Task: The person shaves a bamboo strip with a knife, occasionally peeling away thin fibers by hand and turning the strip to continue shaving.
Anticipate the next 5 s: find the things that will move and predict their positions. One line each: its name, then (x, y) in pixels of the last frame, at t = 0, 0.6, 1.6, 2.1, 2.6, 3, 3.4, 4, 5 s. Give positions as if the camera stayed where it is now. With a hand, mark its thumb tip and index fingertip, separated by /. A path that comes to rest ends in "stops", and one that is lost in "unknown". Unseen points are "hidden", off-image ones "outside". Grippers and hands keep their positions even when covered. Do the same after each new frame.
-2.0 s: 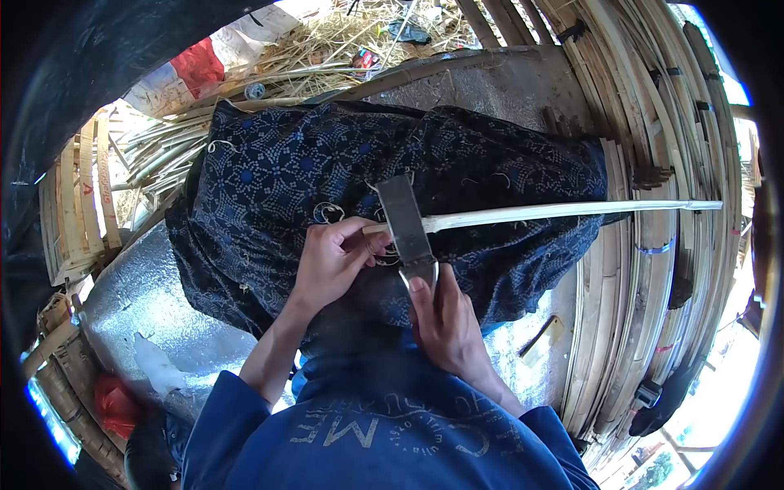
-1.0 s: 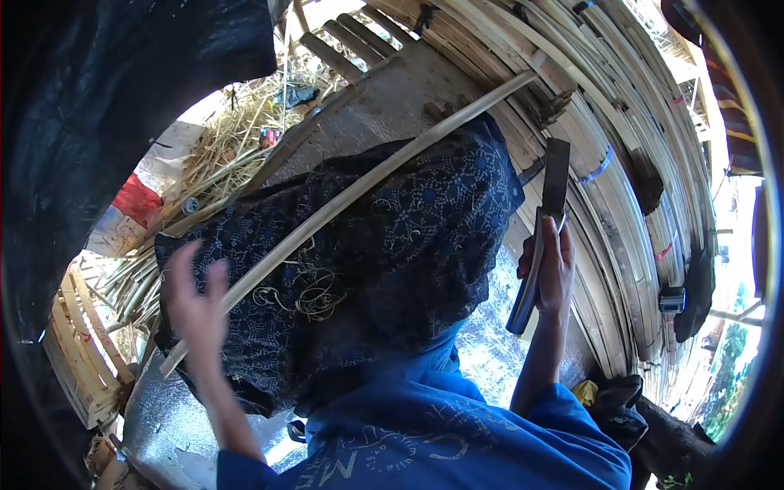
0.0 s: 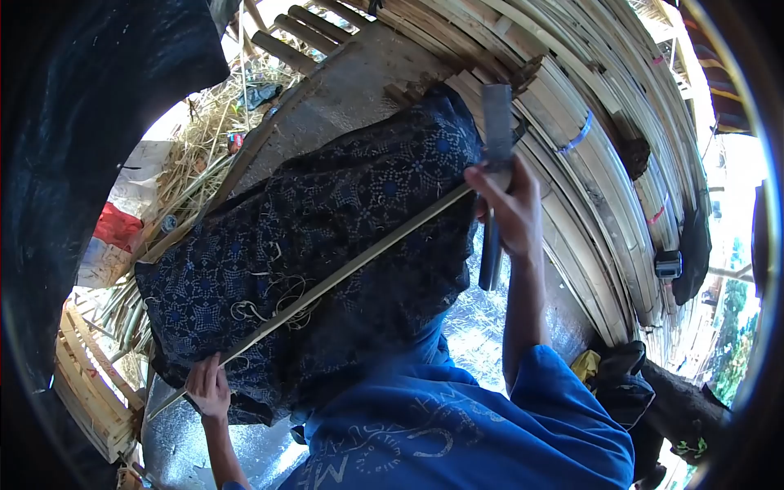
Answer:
long pale bamboo strip: (321, 289) (338, 275) (342, 278) (329, 286) (354, 273) (366, 261) (361, 266) (376, 259) (357, 271)
broad-bladed knife: (496, 181) (501, 218) (500, 214) (496, 219) (539, 191) (478, 219) (522, 204) (528, 201) (453, 242)
left hand: (218, 363)/(216, 353) (275, 322)/(269, 311) (277, 320)/(268, 314) (262, 334)/(250, 325) (278, 318)/(269, 312) (276, 315)/(270, 310) (277, 317)/(270, 311) (274, 317)/(268, 311) (280, 317)/(278, 305)
right hand: (471, 170)/(486, 166) (505, 197)/(495, 207) (499, 180)/(492, 203) (490, 185)/(482, 199) (532, 153)/(525, 176) (464, 200)/(463, 207) (519, 162)/(511, 186) (526, 162)/(517, 179) (443, 220)/(445, 224)

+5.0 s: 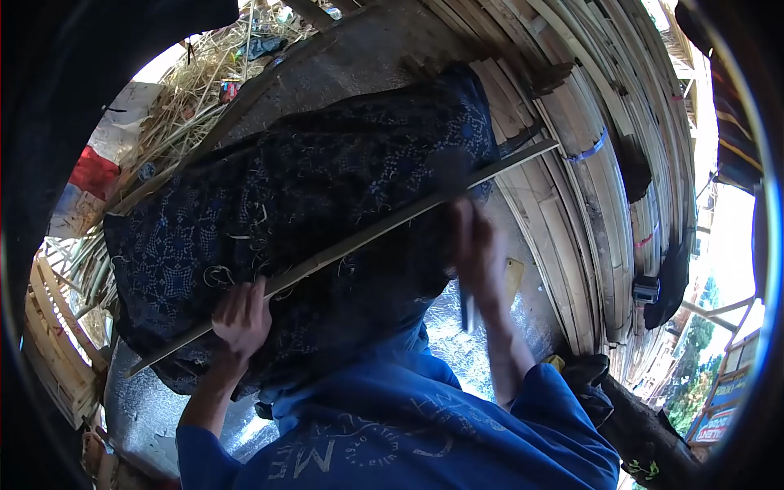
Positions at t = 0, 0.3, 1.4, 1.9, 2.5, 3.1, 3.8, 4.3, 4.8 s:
long pale bamboo strip: (347, 246) (329, 257) (334, 257) (333, 260) (336, 239) (362, 209) (357, 223) stops
broad-bladed knife: (459, 233) (455, 241) (447, 253) (406, 266) (535, 223) (550, 206) (554, 177) (528, 201) (552, 191)
left hand: (257, 288)/(257, 275) (245, 302)/(236, 287) (268, 292)/(262, 283) (265, 295)/(265, 278) (233, 308)/(229, 285) (274, 270)/(269, 264) (276, 271)/(264, 264) (279, 271)/(265, 263) (274, 278)/(264, 265)
right hand: (454, 208)/(452, 211) (452, 216)/(445, 226) (441, 225)/(431, 239) (398, 248)/(408, 248) (545, 189)/(524, 206) (563, 174)/(544, 190) (557, 143)/(547, 167) (533, 168)/(517, 183) (558, 156)/(540, 173)

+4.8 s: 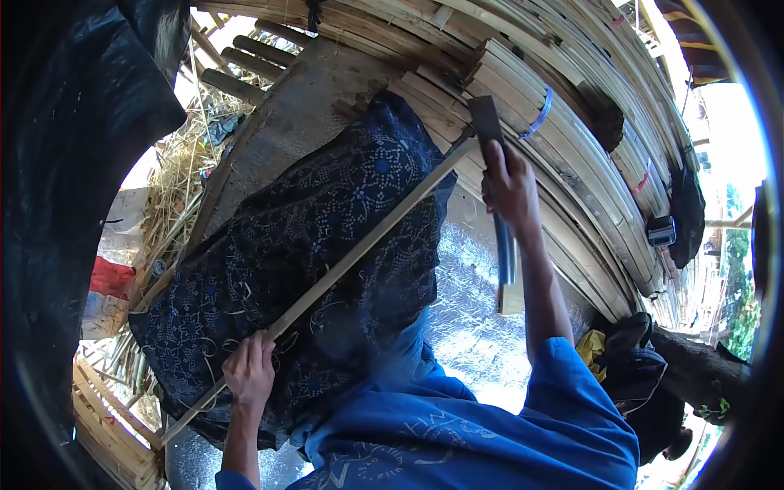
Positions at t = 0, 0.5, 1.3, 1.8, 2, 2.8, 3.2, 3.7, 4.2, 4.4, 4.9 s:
long pale bamboo strip: (328, 279) (316, 291) (356, 257) (350, 264) (347, 265) (346, 267) (338, 275) (312, 298) (303, 302) (313, 299) (340, 276)
broad-bladed knife: (499, 181) (413, 251) (510, 186) (530, 170) (434, 239) (480, 199) (457, 212) (380, 286) (434, 246) (452, 232) (436, 244)
left hand: (270, 339)/(258, 330) (269, 340)/(258, 329) (271, 336)/(264, 331) (275, 334)/(264, 327) (274, 333)/(263, 327) (272, 335)/(262, 330) (271, 334)/(264, 329) (272, 336)/(262, 329) (222, 381)/(213, 376) (232, 370)/(223, 369) (262, 343)/(255, 345)
right hand: (489, 145)/(482, 168) (407, 223)/(415, 237) (500, 147)/(496, 173) (521, 135)/(510, 156) (440, 204)/(441, 219) (462, 167)/(461, 190) (430, 193)/(434, 199) (378, 260)/(387, 266) (419, 210)/(421, 228) (438, 193)/(440, 220) (422, 220)/(425, 221)

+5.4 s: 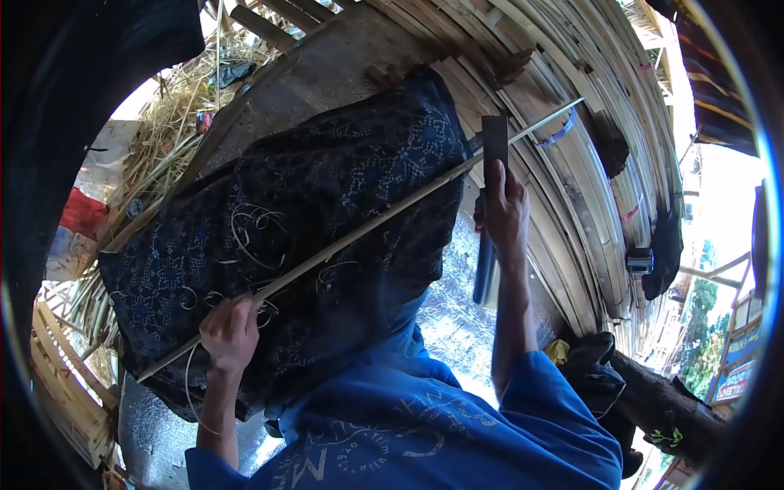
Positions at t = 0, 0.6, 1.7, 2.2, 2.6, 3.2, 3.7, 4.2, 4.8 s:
long pale bamboo strip: (365, 228) (364, 232) (374, 225) (379, 221) (379, 219) (367, 230) (353, 238) (325, 259) (343, 240)
broad-bladed knife: (492, 200) (481, 211) (459, 231) (476, 208) (484, 209) (458, 226) (368, 272) (387, 267) (479, 207)
left hand: (255, 299)/(247, 303) (255, 298)/(247, 303) (260, 296)/(253, 295) (262, 296)/(252, 297) (263, 296)/(253, 297) (261, 297)/(254, 298) (259, 296)/(252, 297) (245, 322)/(230, 313) (241, 313)/(231, 309)
right hand: (490, 165)/(477, 187) (486, 174)/(471, 195) (466, 192)/(457, 210) (470, 179)/(463, 194) (473, 182)/(466, 198) (441, 206)/(437, 220) (375, 250)/(383, 251) (379, 245)/(386, 257) (472, 167)/(461, 188)

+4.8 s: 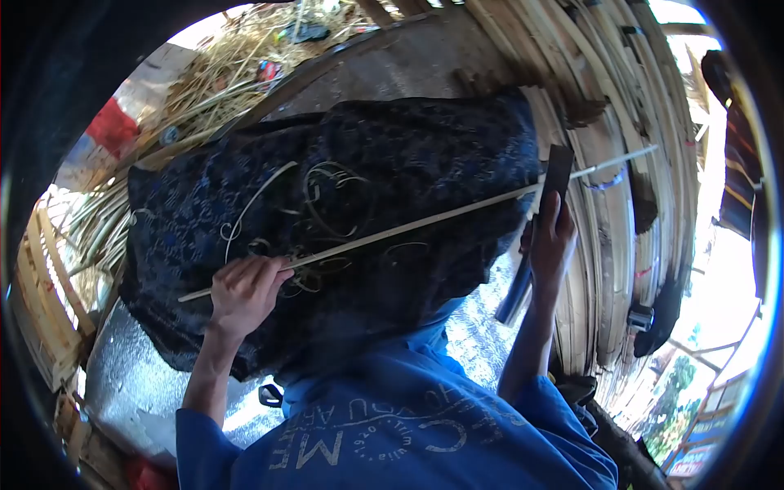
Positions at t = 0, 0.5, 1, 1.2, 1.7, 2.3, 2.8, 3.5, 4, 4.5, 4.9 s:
long pale bamboo strip: (423, 222) (463, 208) (462, 209) (462, 209) (451, 215) (422, 218) (430, 217) (431, 218) (415, 229) (402, 230) (362, 252)
broad-bladed knife: (545, 227) (553, 221) (531, 225) (464, 247) (529, 236) (476, 245) (520, 226) (447, 252) (477, 254) (401, 268) (427, 270)
left hand: (292, 268)/(281, 262) (319, 259)/(307, 255) unknown
right hand: (551, 191)/(532, 206) (554, 189)/(539, 206) (527, 203)/(517, 209) (477, 227)/(474, 232) (522, 213)/(511, 223) (478, 216)/(474, 226) (513, 197)/(504, 209) (450, 224)/(451, 227) (467, 230)/(472, 230) (393, 258)/(403, 257) (422, 266)/(415, 267)

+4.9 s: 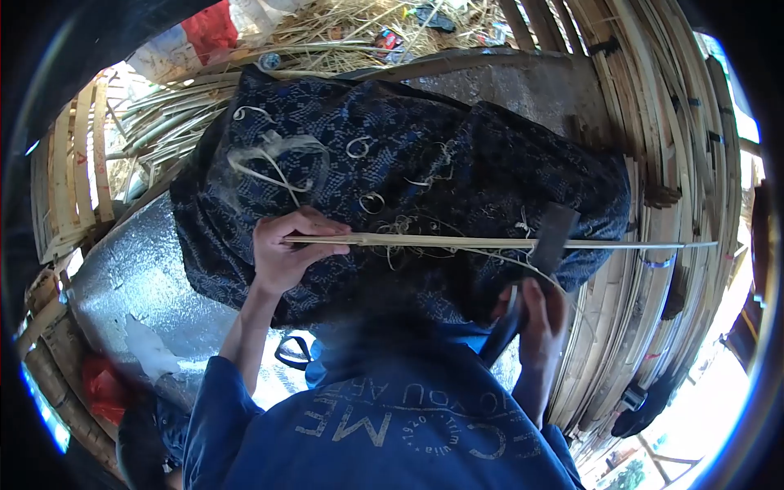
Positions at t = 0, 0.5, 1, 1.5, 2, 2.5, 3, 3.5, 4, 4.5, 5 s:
long pale bamboo strip: (496, 243) (499, 239) (508, 238) (506, 237) (520, 229) (534, 231) (515, 228) (552, 224) (543, 184) (661, 208) (634, 235)
broad-bladed knife: (534, 279) (463, 266) (511, 270) (513, 266) (498, 262) (511, 249) (517, 249) (576, 257) (572, 215) (674, 229) (633, 269)
left hand: (345, 246)/(330, 236) (351, 241)/(333, 239) (353, 239)/(332, 240) (350, 240)/(337, 232) (395, 239)/(401, 229) (373, 223)/(373, 218) (342, 233)/(343, 220) (329, 201)/(336, 196) (200, 208)/(201, 200) (448, 250)/(443, 236) (508, 234)/(521, 220)
right hand: (535, 274)/(522, 273) (454, 274)/(466, 257) (488, 261)/(486, 267) (512, 248)/(500, 258) (500, 243)/(493, 249) (515, 222)/(502, 246) (523, 222)/(509, 242) (590, 232)/(573, 229) (581, 188)/(565, 198) (690, 205)/(678, 195) (649, 247)/(635, 249)

